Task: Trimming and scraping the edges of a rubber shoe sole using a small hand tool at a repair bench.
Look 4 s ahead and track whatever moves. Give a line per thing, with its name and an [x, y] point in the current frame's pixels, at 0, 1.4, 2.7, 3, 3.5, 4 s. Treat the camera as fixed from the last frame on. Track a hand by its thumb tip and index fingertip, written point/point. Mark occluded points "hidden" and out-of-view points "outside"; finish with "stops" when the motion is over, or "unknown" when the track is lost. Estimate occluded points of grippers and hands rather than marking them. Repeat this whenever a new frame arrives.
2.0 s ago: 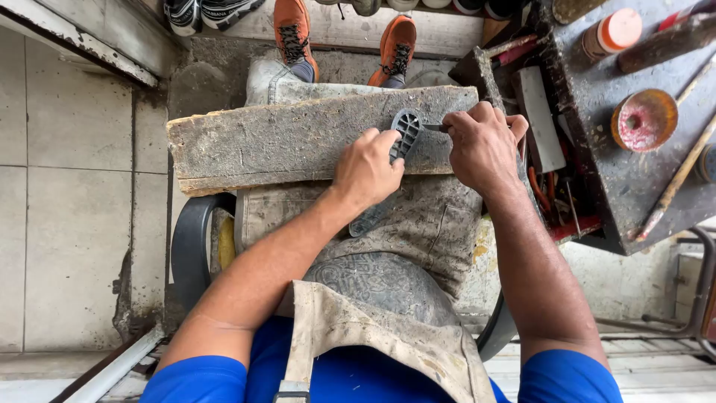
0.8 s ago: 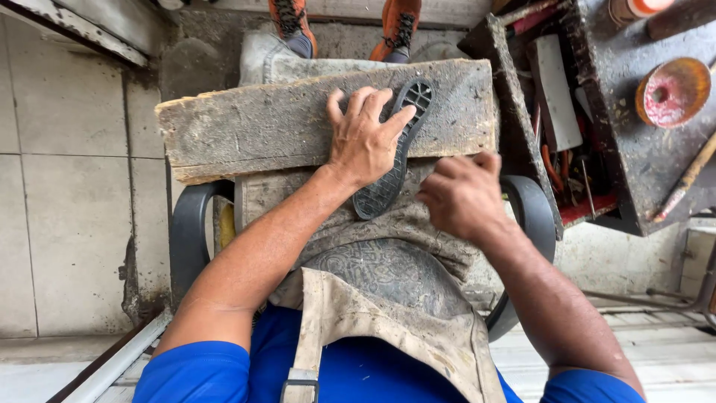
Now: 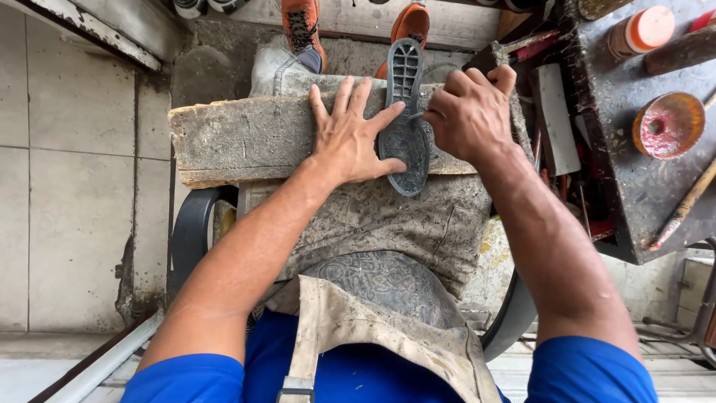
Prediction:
small cobbler's knife: [423, 115] [429, 151] [420, 110] [438, 140] [432, 144] [433, 215]
right hand: [420, 113]/[435, 110] [432, 144]/[447, 145] [427, 101]/[437, 103] [438, 130]/[450, 134] [432, 135]/[446, 139] [433, 217]/[440, 209]

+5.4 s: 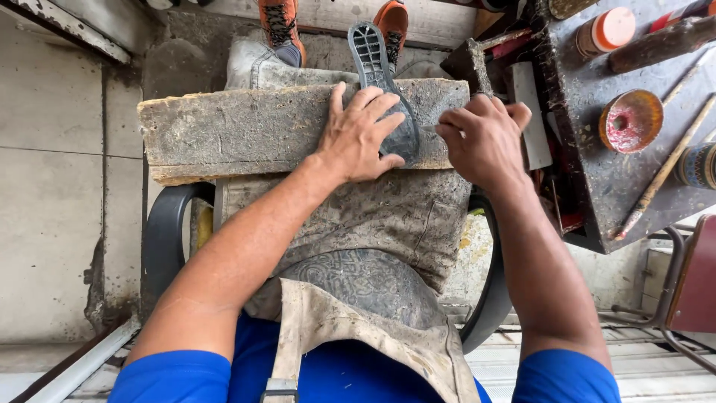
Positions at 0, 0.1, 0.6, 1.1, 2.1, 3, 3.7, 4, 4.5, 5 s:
dark grey rubber shoe sole: [385, 94] [384, 93] [382, 92] [384, 92] [382, 97] [371, 106] [363, 116] [364, 116] [358, 127] [353, 121]
small cobbler's knife: [441, 130] [425, 112] [418, 150] [423, 146] [432, 143] [429, 159] [435, 145] [432, 148] [445, 180] [470, 195]
left hand: [404, 160]/[399, 119] [403, 163]/[397, 114] [402, 168]/[397, 113] [402, 169]/[398, 114] [409, 173]/[391, 120] [412, 170]/[406, 121] [410, 168]/[401, 120] [412, 168]/[403, 121] [432, 211]/[409, 130] [404, 188]/[407, 143]
right hand: [439, 127]/[444, 124] [431, 113]/[438, 112] [417, 145]/[430, 149] [426, 146]/[436, 146] [431, 138]/[440, 140] [431, 161]/[445, 159] [439, 150]/[449, 146] [437, 150]/[449, 149] [442, 185]/[440, 179] [475, 204]/[470, 193]

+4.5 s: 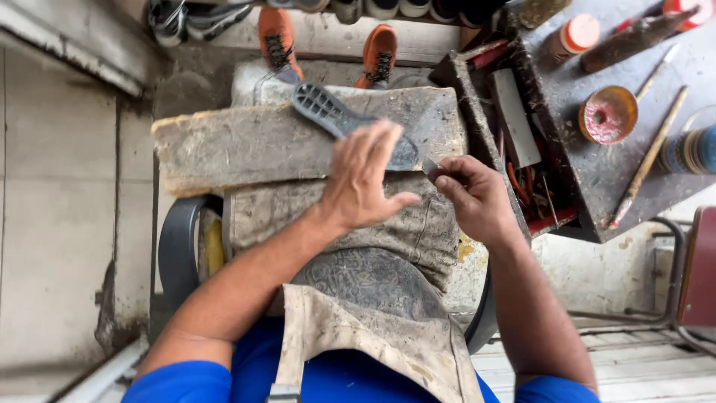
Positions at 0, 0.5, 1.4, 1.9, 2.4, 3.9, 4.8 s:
dark grey rubber shoe sole: [354, 127] [349, 125] [335, 117] [334, 121] [332, 127] [333, 129] [341, 150]
small cobbler's knife: [436, 174] [461, 186] [397, 127] [408, 133] [413, 151] [410, 151] [416, 133]
left hand: [425, 200]/[400, 128] [400, 186]/[400, 144] [369, 173]/[369, 135] [378, 162]/[376, 131] [378, 164]/[380, 133] [380, 165]/[382, 130] [396, 168]/[383, 126]
right hand: [434, 179]/[432, 174] [466, 194]/[461, 183] [396, 117]/[397, 119] [410, 128]/[415, 129] [417, 148]/[423, 153] [413, 148]/[422, 152] [422, 131]/[427, 134]

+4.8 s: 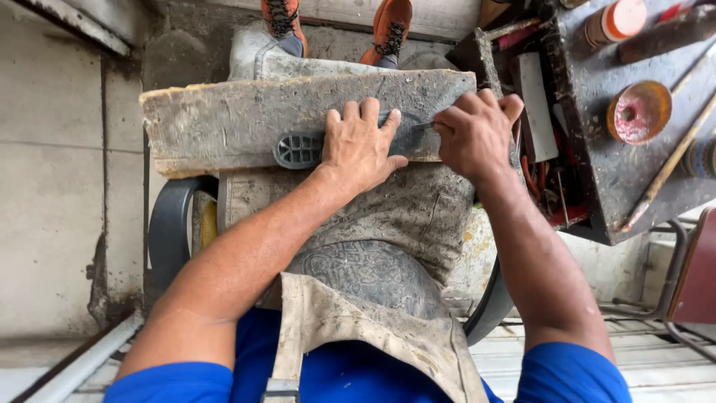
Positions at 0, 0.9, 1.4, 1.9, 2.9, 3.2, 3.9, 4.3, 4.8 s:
dark grey rubber shoe sole: [349, 141] [357, 151] [363, 153] [366, 155] [366, 154] [365, 153] [362, 187] [341, 181] [328, 141]
small cobbler's knife: [430, 124] [433, 143] [431, 139] [415, 165] [406, 171] [405, 171] [447, 188] [471, 188] [400, 195]
left hand: [406, 162]/[394, 115] [403, 179]/[394, 117] [396, 184]/[392, 114] [391, 186]/[392, 114] [388, 179]/[392, 113] [385, 168]/[393, 110] [371, 204]/[379, 131] [359, 211]/[377, 144] [398, 177]/[404, 158]
right hand: [436, 122]/[442, 125] [445, 140]/[449, 149] [443, 138]/[441, 146] [424, 168]/[424, 170] [416, 174]/[418, 177] [412, 179]/[416, 179] [410, 201]/[438, 167] [475, 142]/[492, 130] [385, 219]/[390, 193]

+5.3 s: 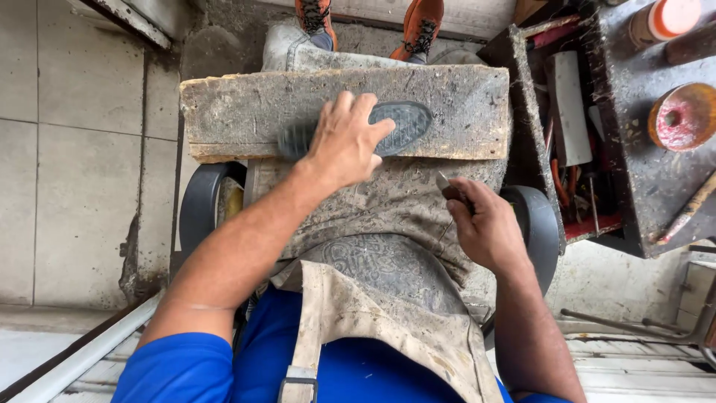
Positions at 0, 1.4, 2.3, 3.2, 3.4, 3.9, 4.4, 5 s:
dark grey rubber shoe sole: [356, 130] [383, 157] [383, 156] [381, 156] [382, 156] [383, 153] [388, 148] [382, 156]
small cobbler's knife: [451, 190] [425, 147] [431, 106] [422, 151] [428, 124] [412, 192] [421, 198] [386, 126]
left hand: [376, 154]/[385, 127] [399, 168]/[403, 94] [400, 169]/[403, 94] [398, 170]/[403, 95] [399, 169]/[404, 93] [396, 173]/[400, 76] [419, 174]/[423, 151] [369, 201]/[354, 170]
right hand: [450, 204]/[450, 182] [423, 147]/[435, 147] [431, 102]/[442, 101] [422, 148]/[431, 150] [435, 121]/[438, 124] [419, 183]/[424, 195] [417, 201]/[418, 196] [389, 125]/[401, 128]

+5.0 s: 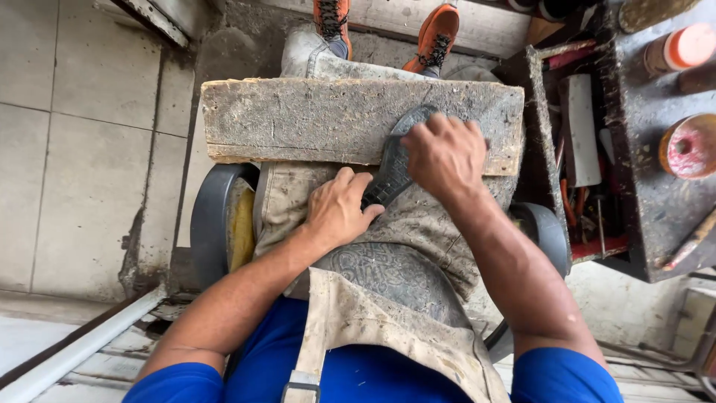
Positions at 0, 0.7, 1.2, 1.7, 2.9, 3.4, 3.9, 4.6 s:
dark grey rubber shoe sole: [396, 166] [388, 162] outside outside hidden hidden hidden hidden
dark grey rubber shoe sole: hidden hidden outside outside [389, 122] [385, 117] [415, 156] [421, 155]
small cobbler's knife: [403, 137] [509, 106] [516, 131] [511, 134] [456, 171] [507, 125] [476, 126] [460, 97]
left hand: [381, 210]/[368, 178] [376, 187]/[376, 178] outside outside [432, 164]/[425, 172] [400, 138]/[396, 109] [439, 158]/[415, 118] [434, 160]/[436, 87]
right hand: [407, 136]/[418, 140] [490, 94]/[502, 103] [504, 131]/[514, 131] [500, 135]/[506, 130] [450, 184]/[441, 175] [508, 137]/[505, 121] [484, 135]/[479, 127] [457, 98]/[470, 98]

